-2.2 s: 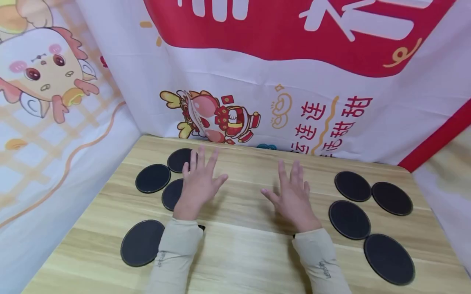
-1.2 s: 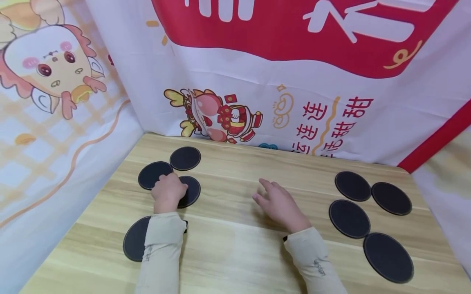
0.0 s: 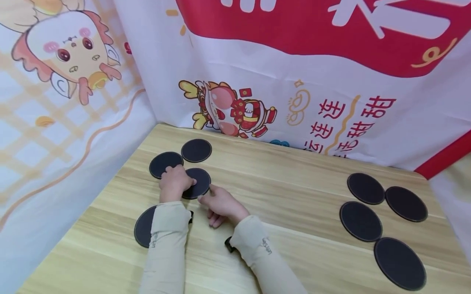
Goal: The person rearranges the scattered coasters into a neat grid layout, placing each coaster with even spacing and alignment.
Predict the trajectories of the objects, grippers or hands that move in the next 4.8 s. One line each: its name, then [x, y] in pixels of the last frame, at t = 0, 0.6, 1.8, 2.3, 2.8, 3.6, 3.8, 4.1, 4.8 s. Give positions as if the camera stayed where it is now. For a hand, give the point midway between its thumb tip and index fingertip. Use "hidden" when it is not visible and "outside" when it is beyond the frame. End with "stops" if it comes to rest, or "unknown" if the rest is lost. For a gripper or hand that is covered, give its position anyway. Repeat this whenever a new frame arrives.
round black coaster: [195, 183] [201, 180] [227, 167] [232, 167] [232, 171] stops
left hand: [186, 175] [187, 170] [211, 164] [215, 164] [216, 168] [218, 167] [218, 167] [213, 169] [143, 197]
right hand: [202, 190] [208, 182] [238, 168] [242, 168] [244, 173] [245, 174] [245, 175] [242, 174] [175, 212]

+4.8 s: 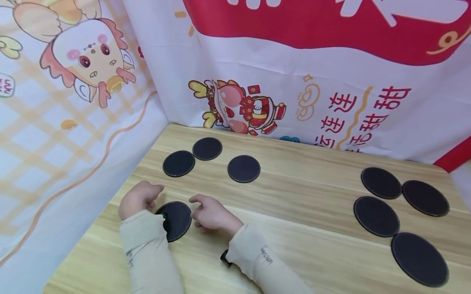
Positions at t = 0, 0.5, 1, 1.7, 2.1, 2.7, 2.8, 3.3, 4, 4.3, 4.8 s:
round black coaster: [173, 221] [179, 218] [189, 204] [190, 205] [195, 203] [202, 187] [205, 185] [224, 175] [269, 161] [282, 161] [283, 165]
left hand: [158, 193] [170, 190] [177, 192] [179, 206] [181, 198] [185, 182] [188, 181] [207, 170] [253, 153] [266, 152] [268, 161]
right hand: [187, 208] [185, 209] [203, 193] [201, 201] [200, 192] [213, 179] [215, 178] [237, 169] [283, 156] [295, 157] [295, 162]

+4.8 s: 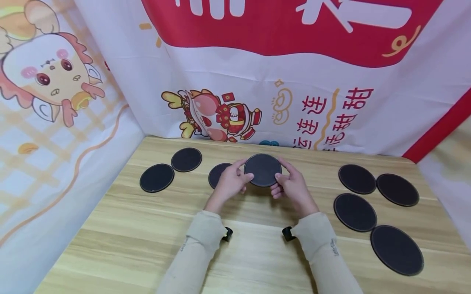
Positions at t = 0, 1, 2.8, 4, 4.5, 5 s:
round black coaster: [263, 170] [259, 178] [256, 181] stops
round greenish-black coaster: [157, 178] [157, 178] hidden [169, 182] [167, 182] [180, 174]
left hand: [247, 167] [245, 176] unknown
right hand: [274, 166] [269, 175] [254, 176] [167, 187] [172, 180] [193, 164]

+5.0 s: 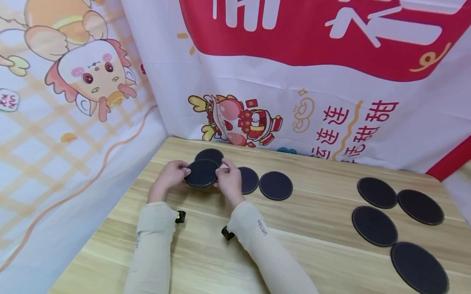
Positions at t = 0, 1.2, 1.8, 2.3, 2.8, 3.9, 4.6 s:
round greenish-black coaster: [202, 173] [235, 167] [269, 176] [303, 170] [313, 182] [311, 189] [310, 191]
left hand: [187, 169] [220, 159] [253, 169] [285, 163] [296, 175] [295, 183] [297, 186]
right hand: [215, 164] [245, 163] [280, 171] [313, 167] [323, 178] [322, 186] [321, 188]

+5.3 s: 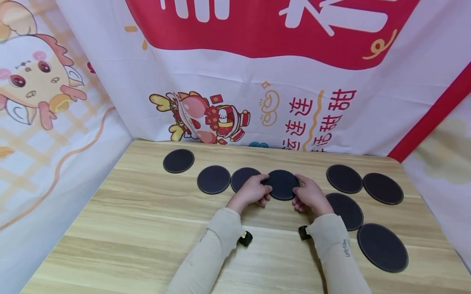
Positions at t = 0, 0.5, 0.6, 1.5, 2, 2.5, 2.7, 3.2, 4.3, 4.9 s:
round black coaster: [344, 212] [344, 212] [344, 212] [344, 212] [344, 212] [343, 212] [341, 211] [334, 196] [325, 190] [322, 185]
left hand: [267, 181] [267, 180] [267, 180] [275, 184] [314, 205] [328, 205] [326, 204] [317, 195] [310, 188] [305, 182]
right hand: [291, 182] [288, 179] [285, 177] [281, 174] [345, 191] [355, 210] [353, 209] [346, 195] [338, 191] [333, 184]

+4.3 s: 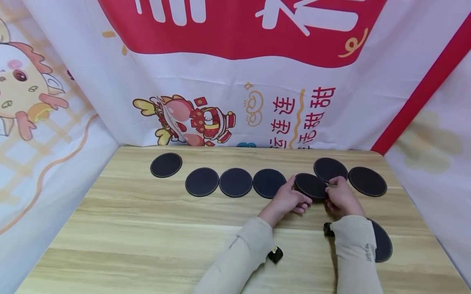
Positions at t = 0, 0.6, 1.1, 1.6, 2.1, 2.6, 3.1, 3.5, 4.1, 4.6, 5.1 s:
round black coaster: [378, 242] [378, 242] [378, 242] [378, 242] [378, 242] [378, 242] [378, 242] [374, 241] [369, 240] [365, 240] [357, 226]
left hand: [296, 185] [291, 179] [293, 183] [288, 185] [288, 185] [289, 186] [288, 186] [310, 199] [350, 235] [350, 237] [333, 221]
right hand: [324, 186] [319, 180] [319, 179] [319, 180] [318, 182] [320, 182] [321, 182] [341, 178] unknown

